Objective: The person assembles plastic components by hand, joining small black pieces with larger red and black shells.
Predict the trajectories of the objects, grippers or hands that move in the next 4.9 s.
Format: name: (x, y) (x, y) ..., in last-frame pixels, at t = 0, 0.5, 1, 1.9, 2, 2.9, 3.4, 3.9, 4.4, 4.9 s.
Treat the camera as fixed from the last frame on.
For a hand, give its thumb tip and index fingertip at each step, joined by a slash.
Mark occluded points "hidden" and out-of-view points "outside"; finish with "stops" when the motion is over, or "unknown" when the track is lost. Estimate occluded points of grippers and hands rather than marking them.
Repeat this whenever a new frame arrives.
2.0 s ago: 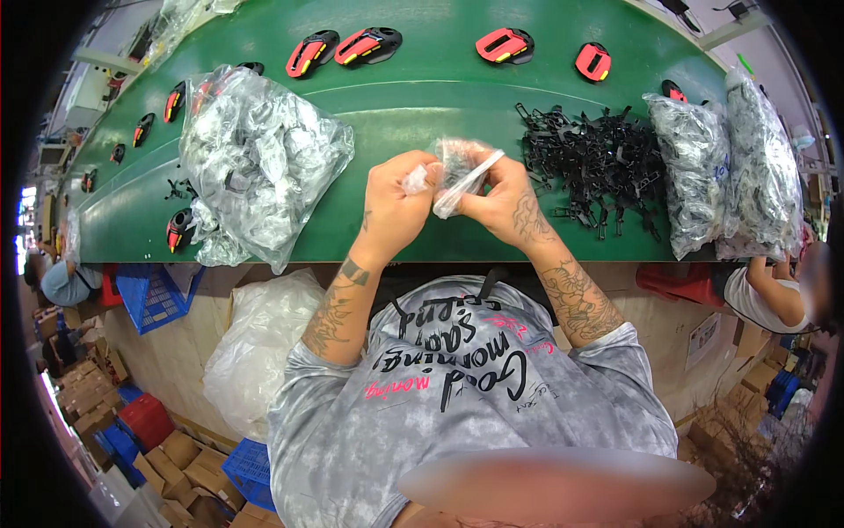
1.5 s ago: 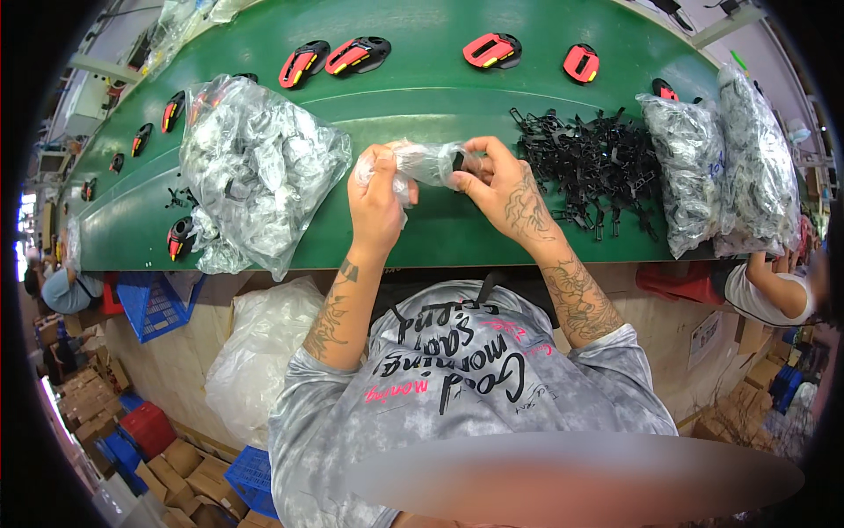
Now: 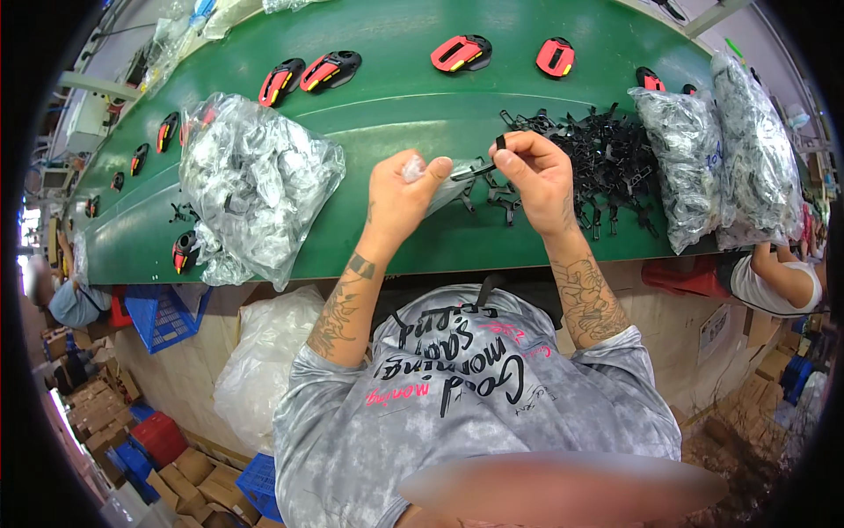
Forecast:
red and black mouse shell: (462, 54) (463, 51) (452, 139) (399, 161) (398, 161) (458, 236) (476, 216) (382, 79) (323, 72) (323, 72)
small clear plastic bag: (435, 182) (439, 55) (411, 164) (387, 188) (385, 186) (424, 259) (450, 255) (339, 218) (260, 192) (410, 223)
small black plastic piece: (485, 161) (572, 144) (473, 151) (425, 157) (421, 158) (475, 244) (479, 238) hidden hidden hidden
left hand: (438, 161)/(427, 173) (462, 69)/(426, 53) (451, 172)/(421, 129) (410, 178)/(413, 146) (408, 175)/(412, 147) (443, 241)/(457, 227) (469, 257)/(462, 198) (397, 95)/(374, 81) (264, 188)/(253, 201) (433, 213)/(435, 198)
right hand: (490, 161)/(491, 154) (588, 132)/(579, 131) (479, 155)/(476, 159) (433, 148)/(444, 149) (430, 151)/(445, 151) (478, 253)/(492, 203) (494, 216)/(498, 207) (544, 163)/(533, 151) (544, 180)/(543, 177) (432, 201)/(419, 188)

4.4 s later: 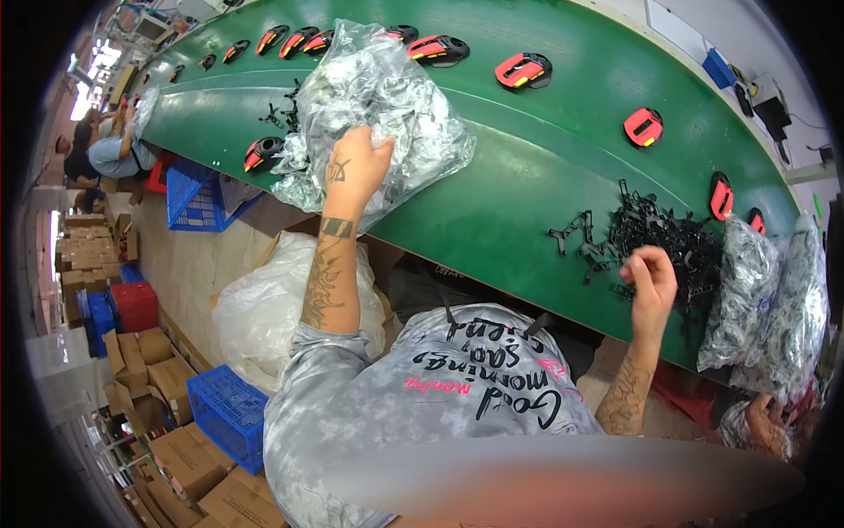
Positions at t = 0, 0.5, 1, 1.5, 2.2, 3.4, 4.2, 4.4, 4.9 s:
red and black mouse shell: (642, 127) (642, 127) (642, 127) (642, 127) (642, 127) (621, 110) (564, 193) (552, 200) (555, 194)
small clear plastic bag: (380, 136) (522, 239) (528, 216) (553, 241) hidden hidden (509, 181) (513, 190) (513, 192)
small clear plastic bag: hidden (547, 206) (550, 251) (579, 230) (567, 252) hidden (524, 227) (527, 234) (523, 239)
small black plastic piece: hidden hidden hidden hidden hidden (638, 265) (575, 207) (551, 193) (556, 200)
left hand: (387, 135)/(368, 141) (543, 241)/(553, 230) (544, 225)/(532, 231) (566, 243)/(547, 215) (566, 239)/(546, 245) (616, 125)/(585, 97) (539, 203)/(534, 166) (538, 208)/(543, 180) (537, 211)/(541, 178)
right hand: (635, 258)/(634, 254) (546, 230)/(536, 211) (575, 248)/(567, 242) (554, 237)/(561, 203) (564, 244)/(563, 238) (644, 275)/(644, 263) (588, 222)/(579, 200) (574, 192)/(568, 181) (567, 205)/(580, 187)

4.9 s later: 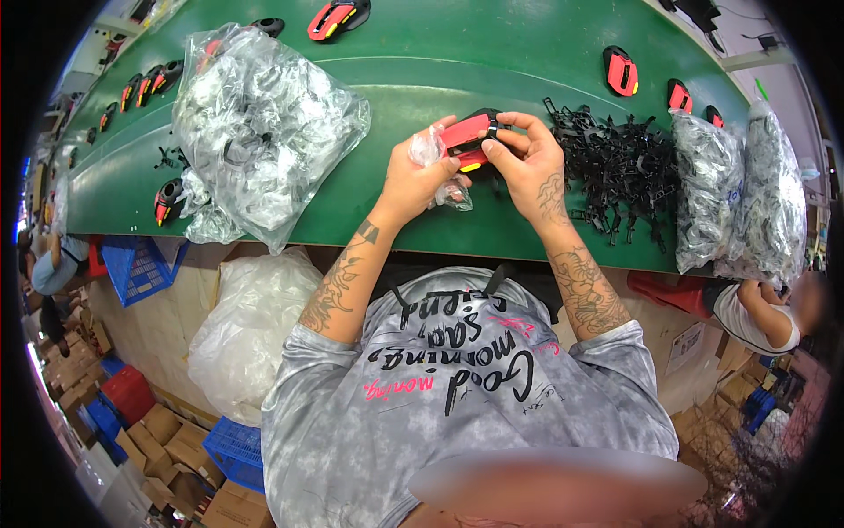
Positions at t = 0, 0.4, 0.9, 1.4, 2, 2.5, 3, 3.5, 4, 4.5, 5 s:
red and black mouse shell: (470, 139) (472, 134) (476, 133) (482, 141) (505, 111) (394, 28) stops
small clear plastic bag: (425, 148) (422, 147) (425, 150) (411, 140) (451, 117) (417, 146) (215, 150) (349, 143) (386, 147) (420, 152) (418, 148)
small clear plastic bag: hidden hidden hidden hidden hidden hidden hidden (405, 144) (459, 123) (462, 138) (485, 148)
left hand: (457, 160)/(452, 122) (456, 150)/(452, 121) (453, 148)/(449, 125) (448, 153)/(449, 121) (475, 134)/(468, 84) (412, 139)/(411, 127) (229, 138)/(222, 129) (368, 123)/(370, 119) (242, 141)/(235, 104) (456, 143)/(439, 152) (458, 157)/(454, 165)
right hand: (488, 144)/(498, 120) (480, 147)/(499, 117) (461, 147)/(492, 103) (483, 147)/(496, 108) (569, 132)/(574, 112) (585, 192)/(588, 184) (533, 185)/(535, 176) (442, 142)/(439, 119) (491, 120)/(482, 109) (514, 128)/(521, 116) (526, 141)/(536, 140)

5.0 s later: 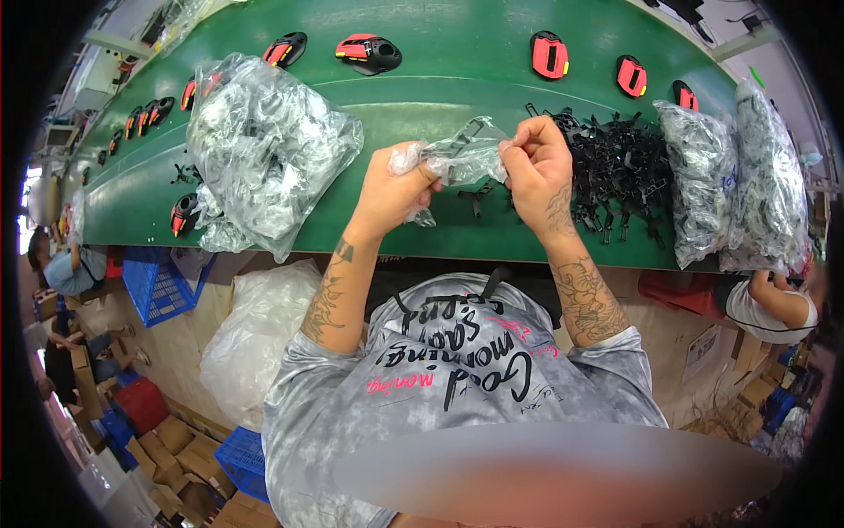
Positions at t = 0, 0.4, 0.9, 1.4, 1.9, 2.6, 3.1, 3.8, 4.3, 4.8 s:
red and black mouse shell: (549, 55) (549, 55) (549, 55) (549, 55) (549, 55) (520, 52) (455, 146) (456, 140) (457, 138) (476, 158)
small clear plastic bag: (405, 158) (403, 157) (424, 162) (422, 170) (400, 102) (483, 55) (411, 152) (405, 152) (407, 154) (424, 173)
small clear plastic bag: (466, 154) (451, 167) (455, 194) (483, 174) (450, 113) (503, 101) (451, 190) (452, 190) (451, 188) (460, 213)
small black plastic piece: (464, 136) (459, 151) (453, 168) (459, 165) (600, 128) (596, 163) (460, 141) (461, 149) (464, 160) (467, 171)
left hand: (442, 164)/(438, 172) (440, 167)/(429, 174) (439, 174)/(437, 155) (450, 172)/(438, 169) (436, 127)/(448, 104) (507, 78)/(479, 53) (449, 167)/(445, 147) (437, 150)/(438, 140) (434, 151)/(435, 143) (464, 187)/(446, 132)
right hand: (503, 144)/(513, 142) (494, 156)/(496, 141) (484, 179)/(480, 176) (478, 175)/(470, 160) (613, 135)/(597, 120) (585, 163)/(575, 155) (469, 140)/(474, 140) (466, 149)/(483, 151) (450, 148)/(483, 109) (485, 147)/(496, 125)

